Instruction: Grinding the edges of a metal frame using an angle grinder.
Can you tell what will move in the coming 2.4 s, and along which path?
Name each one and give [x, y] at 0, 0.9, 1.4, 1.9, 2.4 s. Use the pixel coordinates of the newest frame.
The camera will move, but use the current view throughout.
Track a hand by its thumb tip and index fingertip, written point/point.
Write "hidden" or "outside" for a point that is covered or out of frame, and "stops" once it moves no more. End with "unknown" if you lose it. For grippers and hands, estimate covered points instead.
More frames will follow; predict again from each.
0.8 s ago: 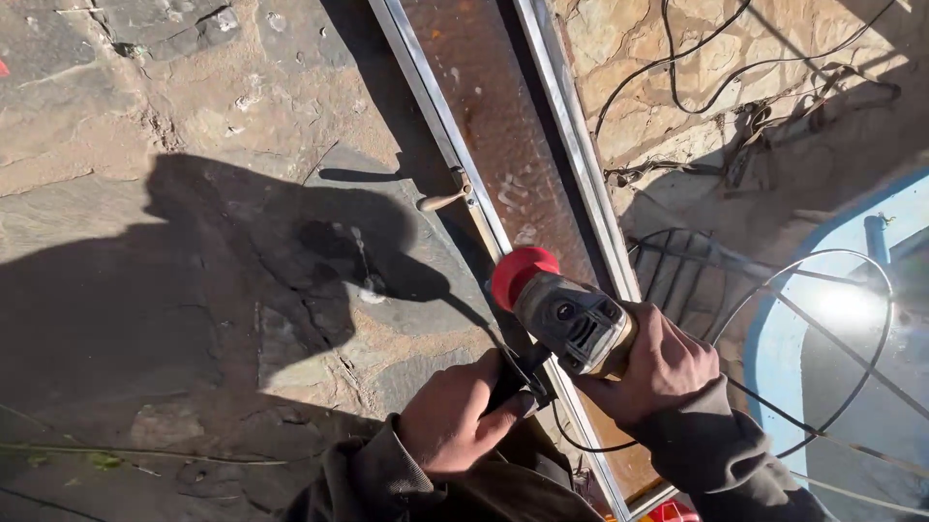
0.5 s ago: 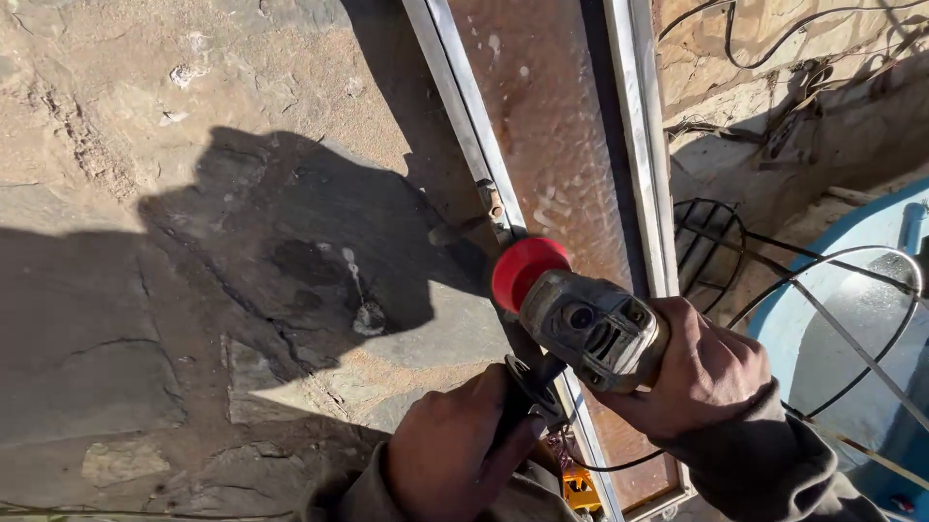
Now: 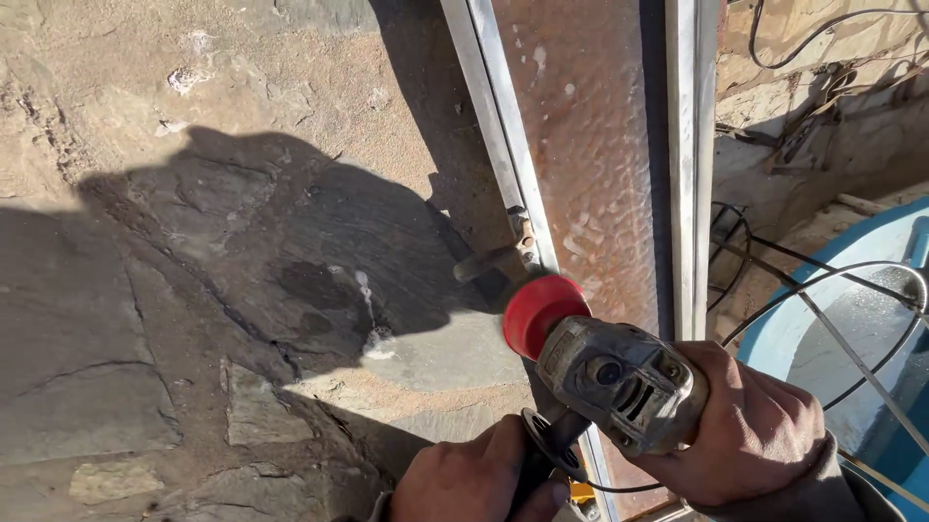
angle grinder with red cup brush: [613, 377] [649, 351] [628, 366] [655, 356] [644, 357]
left hand: [554, 485]/[518, 436] [577, 475]/[546, 407] [568, 489]/[526, 432] [589, 466]/[562, 409] [593, 430]/[568, 385]
right hand: [620, 419]/[684, 343] [645, 417]/[713, 335] [645, 440]/[700, 337] [667, 390]/[742, 326] [719, 353]/[744, 328]

